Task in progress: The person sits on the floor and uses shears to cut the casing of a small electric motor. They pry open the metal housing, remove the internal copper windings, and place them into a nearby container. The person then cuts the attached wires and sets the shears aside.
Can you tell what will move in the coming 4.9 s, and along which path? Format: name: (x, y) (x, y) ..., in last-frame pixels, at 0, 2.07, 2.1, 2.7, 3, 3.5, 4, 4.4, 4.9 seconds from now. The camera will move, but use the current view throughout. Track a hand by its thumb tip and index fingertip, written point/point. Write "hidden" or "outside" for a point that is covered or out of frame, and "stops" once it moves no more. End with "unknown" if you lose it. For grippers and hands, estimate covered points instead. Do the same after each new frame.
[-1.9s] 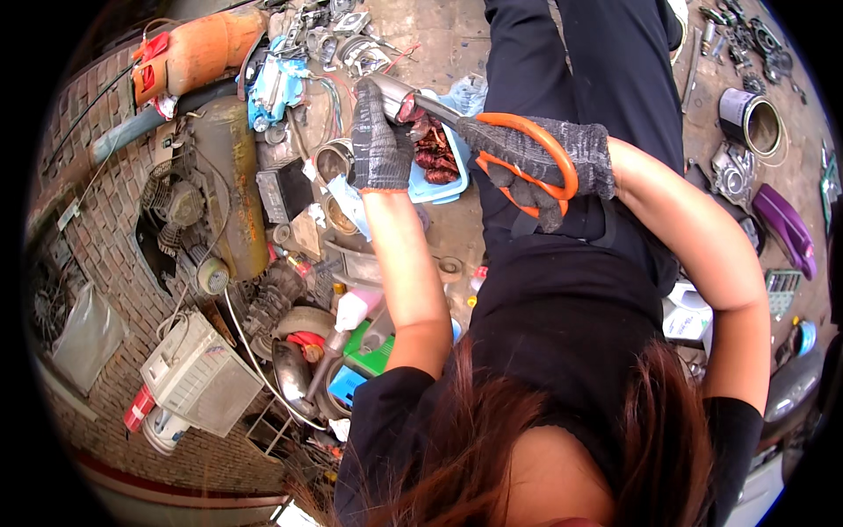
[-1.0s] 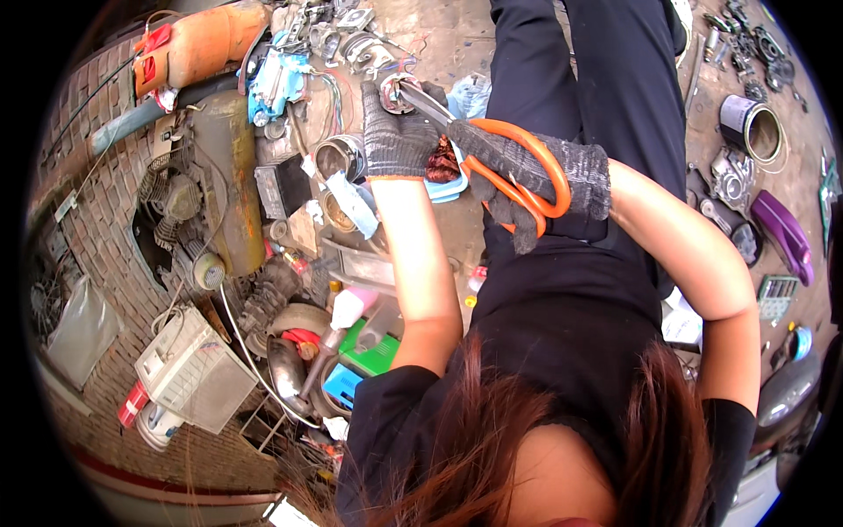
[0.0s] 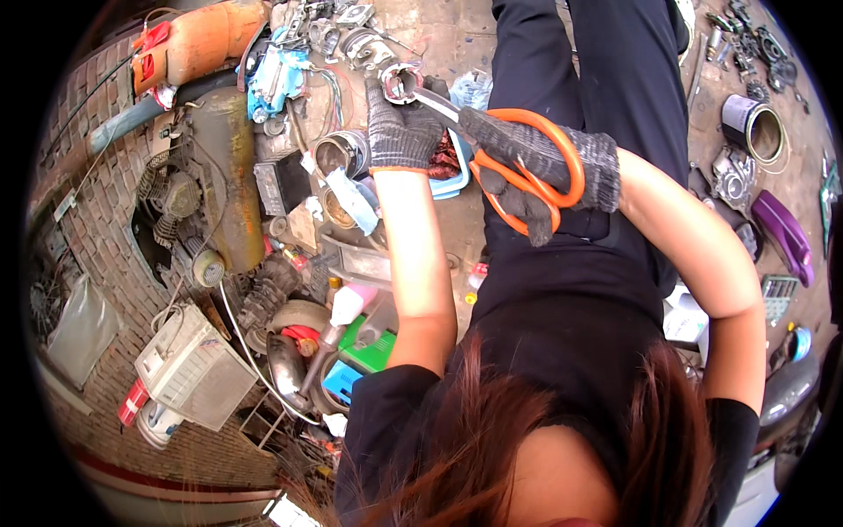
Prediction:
orange-handled shears: (490, 144) (489, 132) (488, 133) (479, 134) (498, 132) (505, 141) (516, 142) (518, 127) (488, 68)
small cylindrical motor housing with copper windings: (400, 83) (404, 90) (403, 91) (410, 90) (410, 93) (417, 96) (429, 113) (429, 116) (441, 98)
left hand: (369, 78)/(404, 72) (367, 80)/(404, 73) (365, 81)/(401, 74) (372, 87)/(404, 76) (371, 90)/(407, 77) (387, 82)/(410, 81) (391, 100)/(425, 96) (404, 102)/(433, 99) (398, 77)/(432, 78)
right hand: (496, 150)/(480, 164) (488, 157)/(475, 159) (484, 155)/(471, 158) (479, 147)/(465, 158) (499, 123)/(479, 150) (504, 165)/(510, 158) (528, 154)/(545, 155) (531, 135)/(544, 124) (489, 97)/(503, 74)

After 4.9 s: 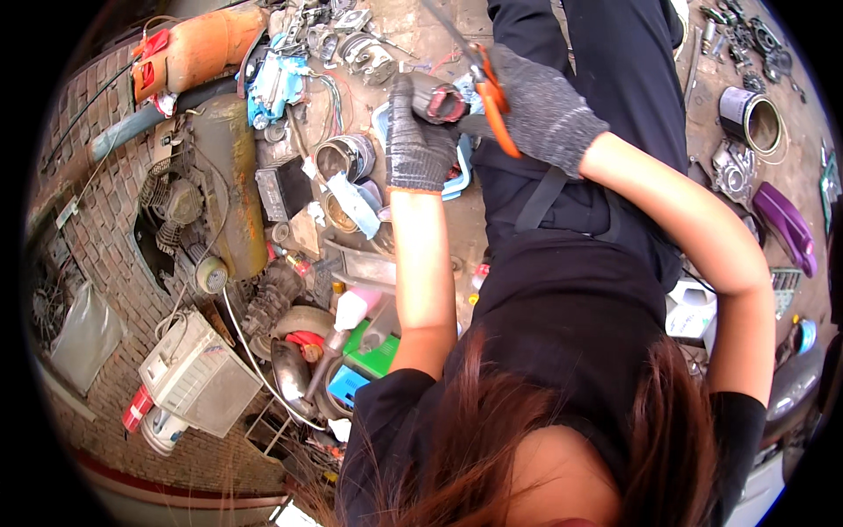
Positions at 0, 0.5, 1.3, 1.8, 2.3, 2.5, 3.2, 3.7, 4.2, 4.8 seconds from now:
orange-handled shears: (481, 69) (471, 68) (501, 173) (498, 172) (494, 172) (492, 179) (491, 177) (483, 173) (505, 169) (497, 163)
small cylindrical motor housing with copper windings: (436, 100) (410, 93) (412, 97) (409, 98) (411, 98) (407, 95) (407, 90) (388, 87) (409, 84) (410, 84)
left hand: (393, 81)/(426, 82) (363, 95)/(417, 61) (372, 88)/(398, 70) (364, 89)/(387, 80) (381, 88)/(409, 76) (357, 73)/(393, 74) (356, 64)/(402, 59) (366, 66)/(392, 53) (380, 73)/(407, 60) (375, 72)/(404, 59)
right hand: (484, 97)/(497, 73) (437, 108)/(441, 87) (526, 179)/(497, 192) (507, 153)/(488, 197) (499, 148)/(482, 197) (507, 185)/(480, 196) (507, 171)/(483, 196) (499, 132)/(467, 172) (534, 128)/(503, 192) (522, 132)/(487, 189)

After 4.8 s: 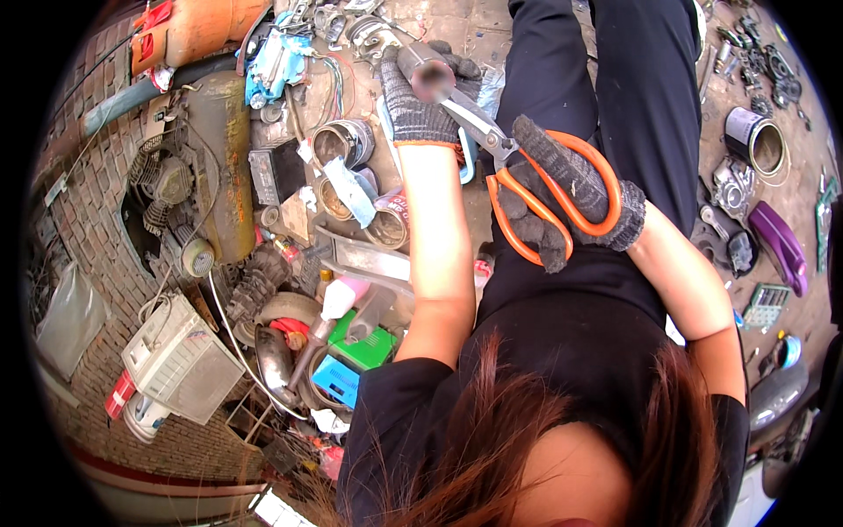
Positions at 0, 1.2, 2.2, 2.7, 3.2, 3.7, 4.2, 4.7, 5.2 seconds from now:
orange-handled shears: (519, 163) (511, 158) (487, 160) (509, 174) (508, 167) (487, 165) (523, 170) (511, 172) (511, 158)
small cylindrical motor housing with copper windings: (425, 71) (426, 72) (413, 79) (414, 76) (418, 75) (407, 69) (413, 77) (413, 78) (426, 75)
left hand: (391, 56)/(422, 46) (383, 40)/(423, 49) (386, 59)/(415, 52) (375, 62)/(411, 53) (370, 46)/(424, 42) (363, 55)/(410, 44) (378, 56)/(418, 44) (378, 56)/(412, 47) (388, 39)/(423, 43)
right hand: (546, 134)/(507, 190) (527, 157)/(491, 161) (498, 157)/(470, 162) (537, 172)/(493, 175) (526, 156)/(487, 159) (501, 170)/(464, 160) (541, 152)/(505, 171) (530, 145)/(497, 180) (528, 153)/(493, 169)

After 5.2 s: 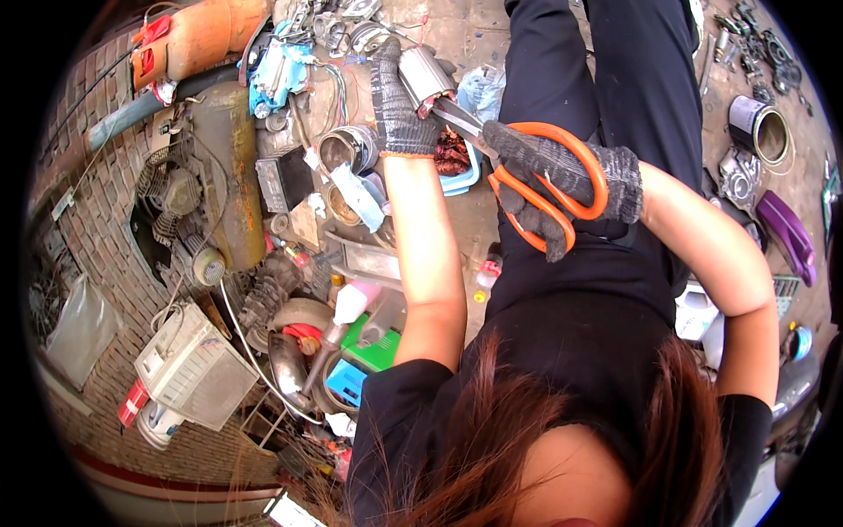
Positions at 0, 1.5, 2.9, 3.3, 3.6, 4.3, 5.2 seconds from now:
orange-handled shears: (512, 158) (511, 162) (508, 164) (511, 157) (490, 140) (480, 145) (492, 166)
small cylindrical motor housing with copper windings: (425, 79) (424, 79) (429, 76) (439, 66) (409, 75) (390, 103) (400, 109)
left hand: (385, 44)/(421, 47) (379, 60)/(424, 51) (376, 56)/(425, 53) (392, 32)/(427, 40) (358, 52)/(407, 49) (347, 86)/(380, 87) (364, 90)/(392, 84)
right hand: (529, 153)/(495, 170) (525, 164)/(489, 169) (523, 168)/(490, 188) (504, 205)/(490, 191) (499, 172)/(509, 167) (497, 160)/(505, 159) (502, 175)/(509, 175)

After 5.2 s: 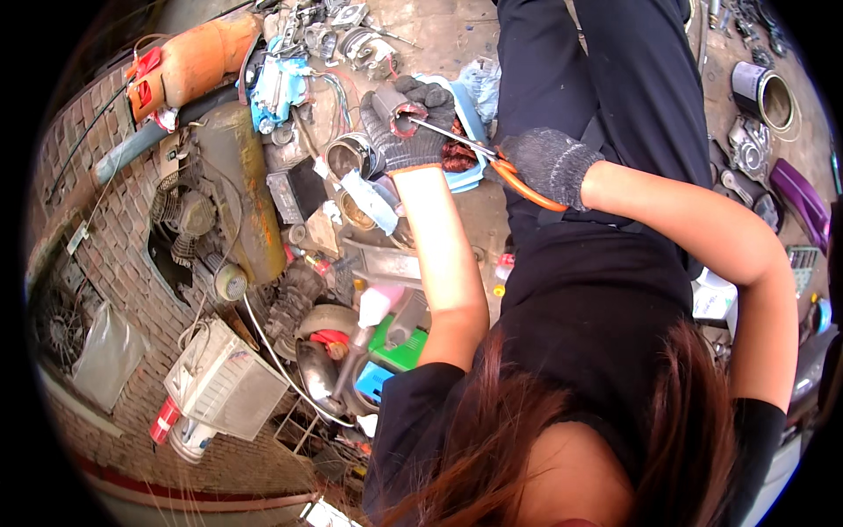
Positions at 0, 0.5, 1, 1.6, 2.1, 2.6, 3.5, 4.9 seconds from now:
orange-handled shears: (495, 159) (502, 157) (496, 154) (488, 150) (477, 157) (532, 118) (400, 329) outside
small cylindrical motor housing with copper windings: (398, 112) (436, 96) (415, 107) (413, 109) (414, 109) (414, 93) (467, 27) outside
left hand: (360, 96)/(386, 88) (391, 75)/(424, 73) (378, 100)/(407, 91) (364, 102)/(400, 86) (378, 104)/(404, 96) (398, 81)/(406, 78) (403, 14)/(469, 0) outside
right hand: (507, 168)/(514, 167) (486, 176)/(490, 174) (497, 177)/(510, 173) (490, 165)/(510, 161) (486, 171)/(498, 170) (536, 147)/(554, 129) (544, 267)/(512, 222) (612, 30)/outside

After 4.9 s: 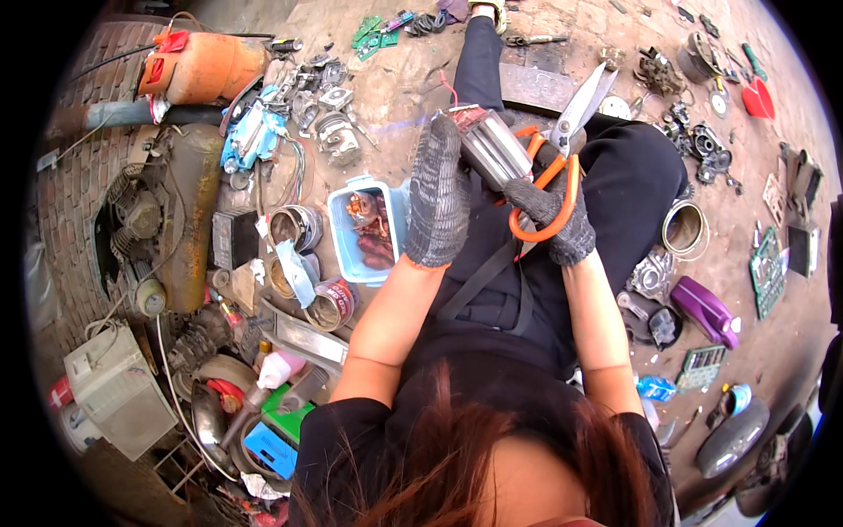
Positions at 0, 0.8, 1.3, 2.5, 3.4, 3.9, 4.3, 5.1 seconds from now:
orange-handled shears: (558, 146) (587, 172) (579, 185) (562, 177) (561, 182) (559, 181) (601, 166) (585, 162)
small cylindrical motor housing with copper windings: (493, 148) (511, 156) (512, 165) (539, 180) (521, 174) (509, 182) (490, 186) (484, 179)
left hand: (445, 126)/(477, 114) (487, 152)/(499, 137) (500, 169)/(509, 142) (564, 205)/(543, 143) (543, 201)/(519, 146) (511, 219)/(504, 159) (495, 218)/(486, 163) (483, 198)/(488, 155)
right hand: (508, 186)/(510, 148) (512, 212)/(515, 150) (506, 217)/(512, 139) (535, 191)/(514, 162) (508, 222)/(516, 175) (507, 221)/(511, 167) (543, 193)/(548, 159) (539, 193)/(539, 171)

